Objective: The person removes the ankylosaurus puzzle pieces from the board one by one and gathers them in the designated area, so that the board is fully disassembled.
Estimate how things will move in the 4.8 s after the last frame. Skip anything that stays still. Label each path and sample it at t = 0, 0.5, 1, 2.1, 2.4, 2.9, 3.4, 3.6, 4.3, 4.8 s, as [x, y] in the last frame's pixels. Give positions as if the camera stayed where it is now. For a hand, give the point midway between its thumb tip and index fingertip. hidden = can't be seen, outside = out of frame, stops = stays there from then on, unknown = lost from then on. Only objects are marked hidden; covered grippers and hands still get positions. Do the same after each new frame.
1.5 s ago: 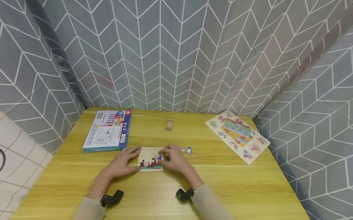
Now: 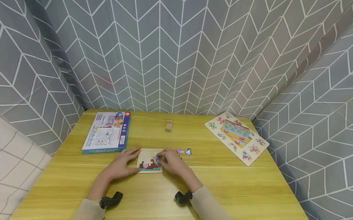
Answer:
purple and brown puzzle piece: [157, 159] [166, 154] [191, 157] [190, 161] stops
right hand: [155, 160] [164, 155] [191, 158] [189, 161] [183, 156] [147, 161] [142, 165] stops

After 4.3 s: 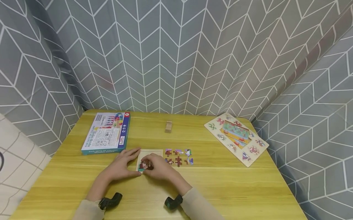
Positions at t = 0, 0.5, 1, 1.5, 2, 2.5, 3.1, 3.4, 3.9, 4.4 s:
teal and brown corner puzzle piece: [142, 167] [142, 168] [148, 161] [170, 166] [168, 174] stops
right hand: [140, 167] [140, 167] [147, 160] [169, 166] [167, 175] [167, 175] [158, 161] [149, 161] [147, 168] [147, 169]

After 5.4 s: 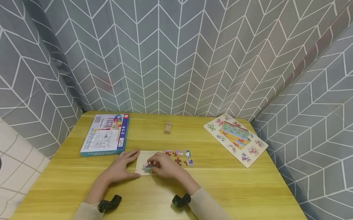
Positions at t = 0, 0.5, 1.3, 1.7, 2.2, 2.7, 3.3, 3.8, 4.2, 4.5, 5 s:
brown and teal edge puzzle piece: [149, 166] [181, 165] [178, 175] stops
teal corner puzzle piece with brown patch: [156, 169] [156, 169] [156, 169] [156, 169] [156, 169] [156, 169] [156, 169] [155, 169] [154, 169] [162, 164] [189, 170]
right hand: [147, 166] [177, 165] [178, 176] [177, 172] [159, 163] [151, 169] [153, 170] [153, 170] [153, 169] [160, 165] [189, 171]

